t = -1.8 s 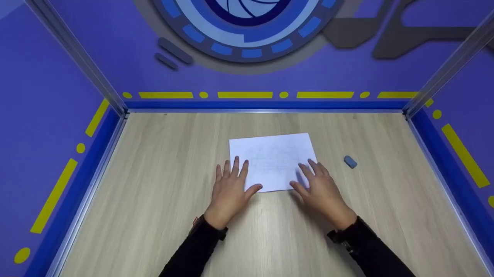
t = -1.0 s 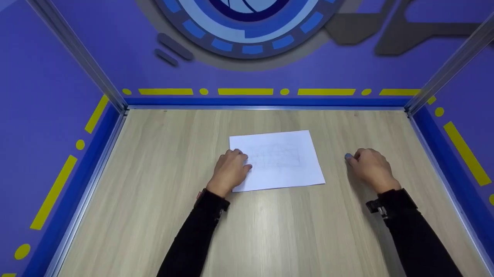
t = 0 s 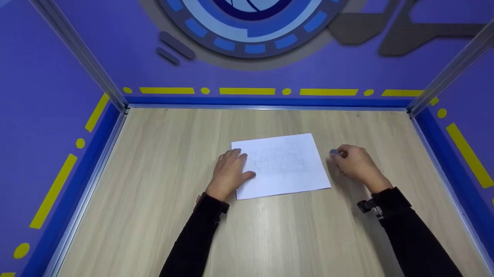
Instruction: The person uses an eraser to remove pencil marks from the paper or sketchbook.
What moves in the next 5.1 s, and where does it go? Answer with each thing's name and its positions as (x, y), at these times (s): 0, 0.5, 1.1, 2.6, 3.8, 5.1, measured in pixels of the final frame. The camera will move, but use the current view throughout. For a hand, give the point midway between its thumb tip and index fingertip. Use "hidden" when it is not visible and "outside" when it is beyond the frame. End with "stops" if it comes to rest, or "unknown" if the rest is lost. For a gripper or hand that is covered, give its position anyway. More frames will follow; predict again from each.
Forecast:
small blue-gray eraser: (336, 153) (280, 153) (262, 150) (296, 145) (248, 150) (308, 145)
right hand: (334, 158) (280, 160) (264, 157) (297, 153) (253, 156) (310, 153)

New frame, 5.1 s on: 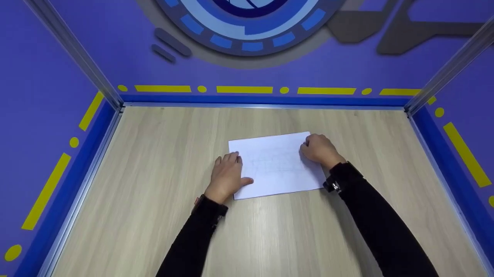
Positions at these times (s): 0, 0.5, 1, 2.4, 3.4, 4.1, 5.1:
small blue-gray eraser: (306, 144) (289, 144) (245, 150) (299, 144) (265, 144) (306, 141) (248, 148)
right hand: (308, 152) (290, 152) (251, 157) (299, 152) (269, 152) (310, 148) (253, 155)

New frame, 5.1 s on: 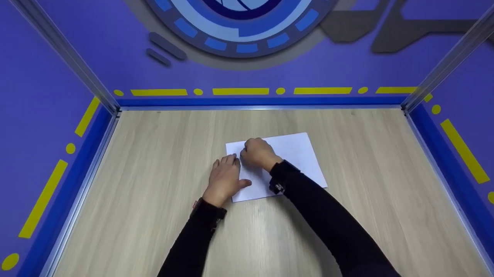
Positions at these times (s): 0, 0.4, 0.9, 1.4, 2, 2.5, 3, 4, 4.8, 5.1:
small blue-gray eraser: (245, 150) (275, 144) (304, 141) (292, 143) (245, 150) (272, 143) (307, 141) (271, 147) (262, 144) (290, 141)
right hand: (250, 157) (279, 151) (308, 148) (293, 150) (250, 155) (273, 150) (308, 147) (273, 153) (267, 151) (292, 148)

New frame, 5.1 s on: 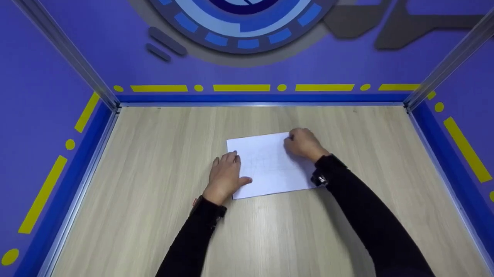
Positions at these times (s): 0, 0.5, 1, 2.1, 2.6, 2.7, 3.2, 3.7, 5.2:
small blue-gray eraser: (291, 138) (310, 138) (304, 139) (262, 141) (308, 138) (309, 138) (309, 138) (294, 138) (309, 139)
right hand: (293, 145) (313, 145) (307, 144) (264, 148) (309, 144) (312, 144) (311, 145) (294, 146) (309, 146)

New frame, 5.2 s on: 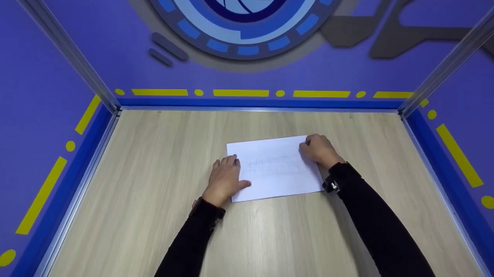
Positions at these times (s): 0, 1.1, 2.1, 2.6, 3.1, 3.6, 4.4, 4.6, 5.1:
small blue-gray eraser: (306, 144) (247, 156) (298, 151) (302, 151) (297, 151) (253, 157) (243, 159) (247, 157) (283, 153)
right hand: (307, 150) (252, 161) (299, 158) (304, 158) (298, 158) (257, 164) (249, 166) (252, 165) (286, 161)

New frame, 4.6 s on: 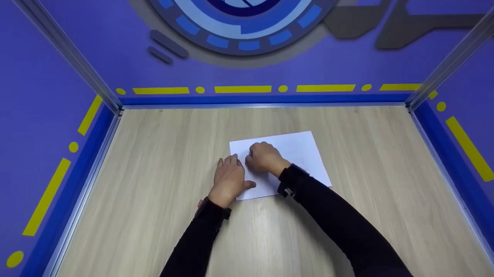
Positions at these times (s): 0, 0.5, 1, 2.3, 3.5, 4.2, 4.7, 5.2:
small blue-gray eraser: (250, 155) (286, 150) (314, 148) (249, 156) (307, 151) (280, 153) (247, 156) (268, 153)
right hand: (255, 163) (290, 158) (316, 155) (254, 165) (309, 159) (281, 159) (251, 162) (271, 159)

